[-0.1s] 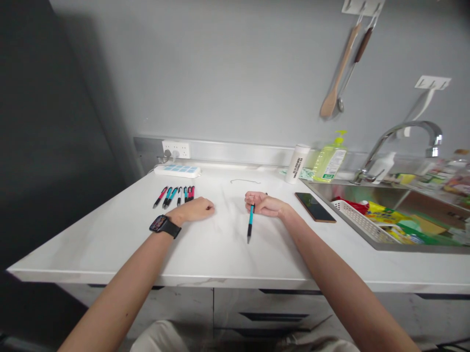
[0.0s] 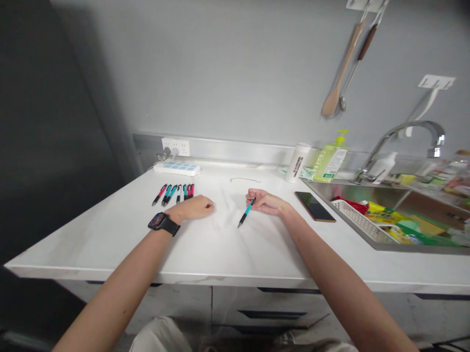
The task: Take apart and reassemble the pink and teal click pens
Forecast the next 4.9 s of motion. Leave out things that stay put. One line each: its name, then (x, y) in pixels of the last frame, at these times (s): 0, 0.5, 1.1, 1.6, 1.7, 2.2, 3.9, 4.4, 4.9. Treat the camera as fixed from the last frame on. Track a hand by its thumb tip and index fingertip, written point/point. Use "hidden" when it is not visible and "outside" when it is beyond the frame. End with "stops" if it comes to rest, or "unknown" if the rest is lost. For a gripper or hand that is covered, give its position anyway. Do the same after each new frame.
teal click pen: (246, 213) (255, 202) (251, 206) (248, 190) (257, 194) (263, 203) stops
left hand: (211, 209)/(206, 216) (212, 210)/(206, 217) (212, 209)/(207, 217) (212, 210)/(207, 217) (212, 210)/(207, 217) (212, 209)/(208, 217) (192, 200)/(188, 201) (194, 199)/(189, 202) unknown
right hand: (254, 210)/(255, 197) (256, 190)/(255, 186) (256, 194)/(252, 189) (259, 182)/(260, 185) (261, 180)/(262, 184) (258, 189)/(260, 190) (237, 203)/(234, 205) stops

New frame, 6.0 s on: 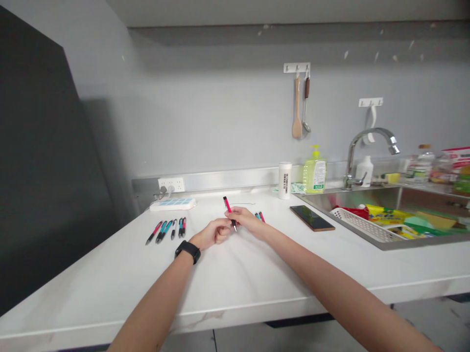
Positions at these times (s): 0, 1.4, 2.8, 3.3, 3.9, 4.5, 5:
pink click pen (barrel): (229, 210) (231, 208) (227, 232) (229, 204) (227, 206) (227, 224) (228, 202)
right hand: (224, 214)/(226, 218) (230, 217)/(229, 208) (236, 219)/(233, 213) (237, 220)/(235, 213) (238, 222)/(240, 214) (236, 218)/(235, 211) (235, 221)/(234, 210)

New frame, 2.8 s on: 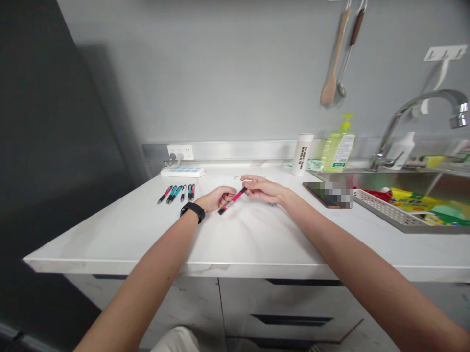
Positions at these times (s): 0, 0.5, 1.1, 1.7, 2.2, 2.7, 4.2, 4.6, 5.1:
pink click pen (barrel): (234, 199) (238, 172) (235, 174) (234, 192) (237, 171) (248, 170) (247, 175) (250, 178) (243, 178)
right hand: (245, 186)/(242, 181) (246, 188)/(244, 181) (247, 190)/(250, 182) (245, 186)/(244, 179) (244, 189)/(243, 178) (241, 186)/(240, 181) (240, 196)/(239, 193) (247, 169)/(246, 177) (245, 175)/(249, 180)

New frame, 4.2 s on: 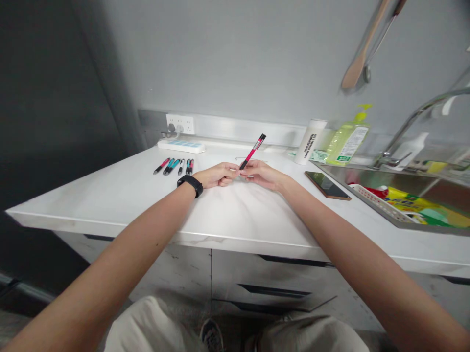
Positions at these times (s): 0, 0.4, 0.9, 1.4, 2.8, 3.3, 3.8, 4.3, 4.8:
pink click pen (barrel): (252, 154) (253, 157) (246, 157) (247, 161) (246, 163) (255, 164) (255, 166) (254, 166) (247, 168)
black pen grip with white refill: hidden hidden hidden hidden hidden (230, 174) (225, 177) (225, 171) (214, 177)
left hand: (243, 176)/(238, 176) (238, 164)/(240, 168) (234, 162)/(234, 160) (238, 167)/(236, 165) (239, 170)/(239, 172) (226, 178)/(229, 176) (220, 178)/(223, 178) (223, 172)/(223, 174) (218, 171)/(218, 171)
right hand: (241, 174)/(241, 171) (252, 147)/(250, 156) (249, 154)/(252, 160) (251, 164)/(255, 158) (250, 160)/(252, 151) (254, 163)/(258, 155) (254, 168)/(257, 158) (252, 166)/(255, 157) (251, 162)/(251, 160)

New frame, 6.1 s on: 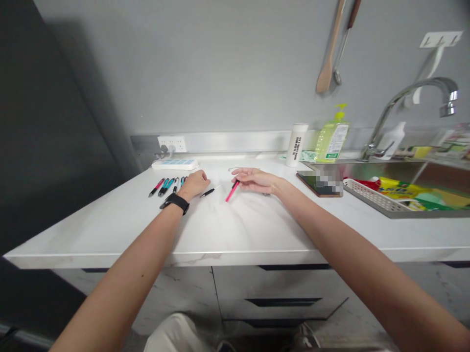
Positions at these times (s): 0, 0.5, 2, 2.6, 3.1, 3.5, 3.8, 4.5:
pink click pen (barrel): (232, 192) (237, 185) (237, 185) (229, 186) (229, 177) (229, 189) (239, 181) (233, 178)

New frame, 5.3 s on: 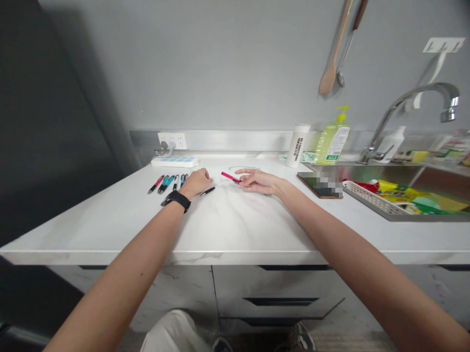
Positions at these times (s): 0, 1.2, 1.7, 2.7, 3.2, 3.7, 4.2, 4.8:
pink click pen (barrel): (231, 178) (244, 179) (228, 181) (242, 184) (244, 186) (231, 188) (231, 185) (235, 191)
right hand: (241, 186)/(236, 173) (239, 179)/(237, 175) (239, 182)/(237, 174) (237, 177)/(237, 175) (237, 179)/(236, 177) stops

